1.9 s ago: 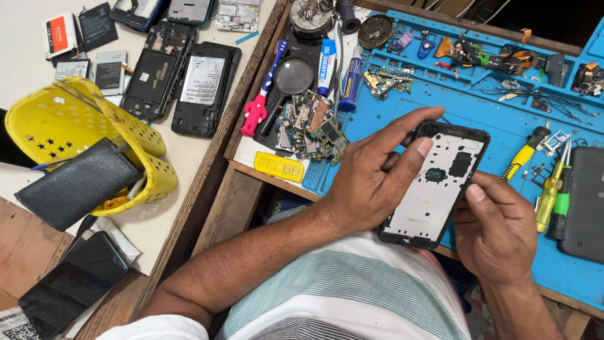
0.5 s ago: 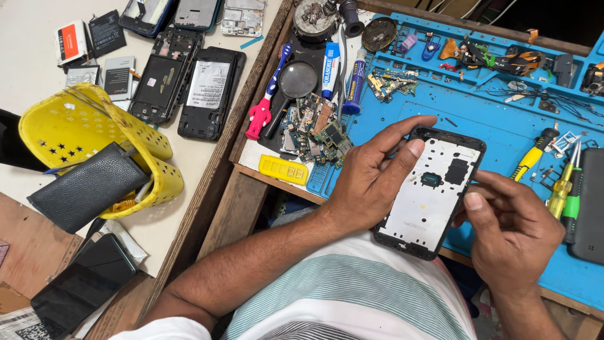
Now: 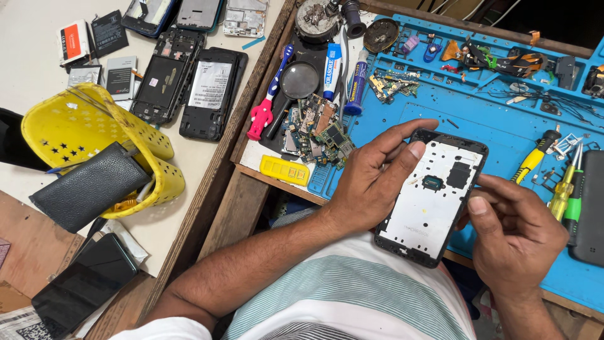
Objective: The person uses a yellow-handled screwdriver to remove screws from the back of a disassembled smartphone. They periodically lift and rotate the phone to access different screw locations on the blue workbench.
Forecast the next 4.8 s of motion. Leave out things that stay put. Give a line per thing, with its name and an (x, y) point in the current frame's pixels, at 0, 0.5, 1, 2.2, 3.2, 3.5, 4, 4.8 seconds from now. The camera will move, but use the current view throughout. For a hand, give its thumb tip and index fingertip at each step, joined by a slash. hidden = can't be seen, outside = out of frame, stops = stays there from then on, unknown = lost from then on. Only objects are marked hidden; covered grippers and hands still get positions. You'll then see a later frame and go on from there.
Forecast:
disassembled black smartphone with silver plate: (431, 197) (432, 199) (438, 203) (437, 196) (429, 217) (428, 217) (421, 201) (440, 180)
yellow and black screwdriver: (533, 160) (533, 160) (533, 160) (533, 160) (533, 160) (533, 160) (533, 160) (553, 168)
left hand: (420, 150)/(434, 125) (418, 152)/(430, 127) (430, 167)/(440, 137) (417, 158)/(427, 131) (442, 174)/(458, 152) (441, 175)/(458, 154) (439, 162)/(453, 142) (425, 189)/(455, 135)
right hand: (474, 200)/(480, 184) (476, 197)/(482, 183) (462, 194)/(481, 174) (465, 208)/(488, 178) (505, 190)/(491, 189) (506, 190)/(489, 190) (514, 185)/(512, 176) (535, 183)/(579, 144)

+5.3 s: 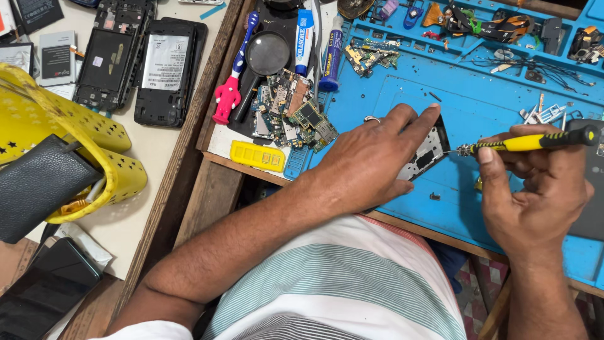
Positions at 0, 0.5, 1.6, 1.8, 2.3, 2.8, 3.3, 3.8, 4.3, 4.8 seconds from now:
yellow and black screwdriver: (521, 144) (523, 146) (533, 131) (525, 144) (544, 163) (559, 179) (536, 175) (550, 173) (530, 175) (520, 176)
left hand: (407, 189)/(433, 105) (405, 185)/(431, 103) (406, 193)/(440, 100) (409, 182)/(434, 101) (411, 187)/(454, 109) (397, 200)/(444, 113) (404, 197)/(441, 111) (408, 192)/(443, 110) (406, 193)/(441, 111) (403, 191)/(438, 110)
right hand: (489, 149)/(520, 138) (489, 145)/(523, 138) (502, 142)/(531, 123) (547, 127)/(521, 146) (586, 140)/(565, 179) outside/(553, 172) (552, 157)/(540, 181) (583, 160)/(557, 178) (544, 160)/(536, 179) (529, 168)/(516, 179)

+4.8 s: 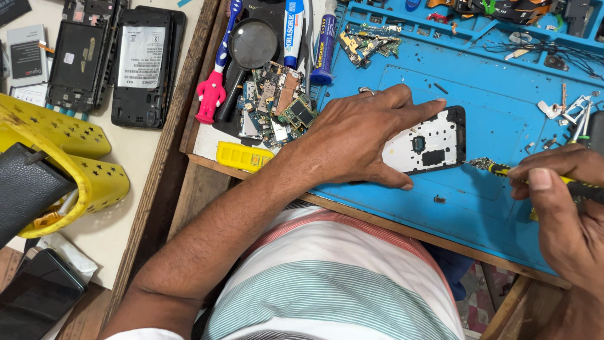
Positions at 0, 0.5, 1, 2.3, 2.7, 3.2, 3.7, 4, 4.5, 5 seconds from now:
yellow and black screwdriver: (527, 176) (543, 168) (539, 164) (569, 150) (576, 155) (591, 165) (565, 167) (552, 174) (544, 177) (553, 162)
left hand: (400, 191)/(439, 103) (406, 192)/(435, 103) (405, 187)/(439, 103) (407, 191)/(440, 104) (402, 191)/(445, 113) (403, 194)/(446, 112) (403, 193)/(444, 113) stops
right hand: (537, 168)/(522, 177) (514, 165)/(519, 169) (523, 165)/(542, 164) (559, 136)/(551, 146) (561, 149)/(555, 167) (581, 157)/(573, 170) (545, 161)/(552, 156) (520, 168)/(551, 166) (528, 179)/(569, 170) (534, 170)/(551, 169)

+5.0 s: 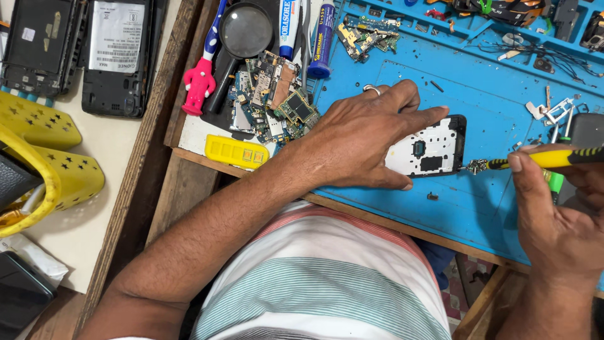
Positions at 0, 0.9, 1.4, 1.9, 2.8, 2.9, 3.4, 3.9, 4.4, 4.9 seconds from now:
yellow and black screwdriver: (540, 160) (539, 161) (533, 170) (522, 169) (542, 162) (540, 161) (551, 165) (537, 166) (538, 165) (545, 162)
left hand: (402, 191)/(442, 111) (403, 191)/(439, 111) (404, 194)/(430, 115) stops
right hand: (521, 167)/(537, 166) (505, 166)/(535, 160) (504, 174)/(528, 172) (504, 174)/(552, 161) (508, 165)/(540, 166) (513, 172)/(538, 166) (514, 173)/(532, 171) (501, 167)/(529, 165) (496, 169)/(583, 161) (503, 171)/(583, 152)

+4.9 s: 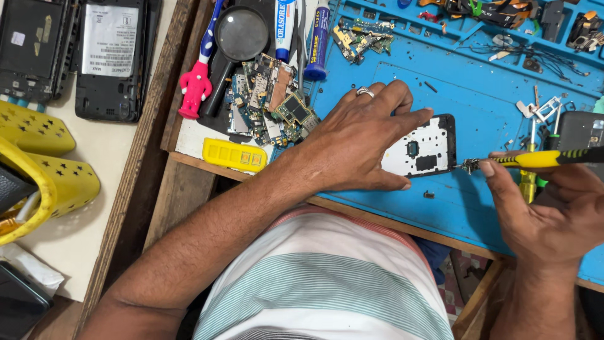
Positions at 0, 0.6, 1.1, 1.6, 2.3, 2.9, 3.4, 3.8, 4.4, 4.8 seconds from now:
right hand: (492, 169)/(566, 149) (489, 166)/(574, 142) (485, 162)/(581, 140) (488, 164)/(576, 135) (489, 162)/(586, 129) (493, 170)/(576, 147) (496, 167)/(583, 139) (496, 167)/(568, 141) (483, 164)/(581, 144) (487, 167)/(575, 137)

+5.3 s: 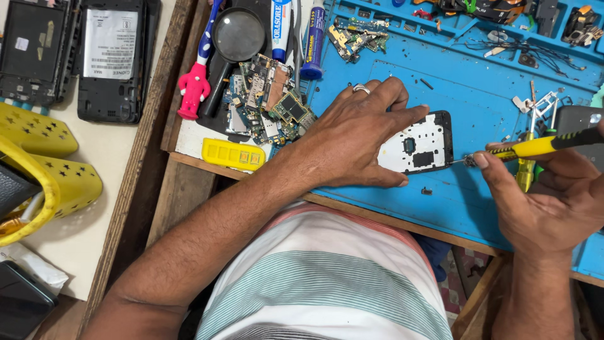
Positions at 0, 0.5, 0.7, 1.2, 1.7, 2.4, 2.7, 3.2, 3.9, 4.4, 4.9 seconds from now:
yellow and black screwdriver: (528, 148) (527, 149) (519, 149) (512, 153) (539, 149) (522, 150) (522, 148) (522, 153) (526, 150) (523, 152) (530, 149)
right hand: (488, 160)/(578, 127) (483, 158)/(577, 128) (487, 162)/(577, 134) (483, 165)/(565, 141) (507, 162)/(595, 138) (485, 160)/(577, 134) (481, 159)/(583, 131) (490, 164)/(581, 130) (494, 164)/(584, 127) (484, 163)/(583, 132) (492, 162)/(538, 144)

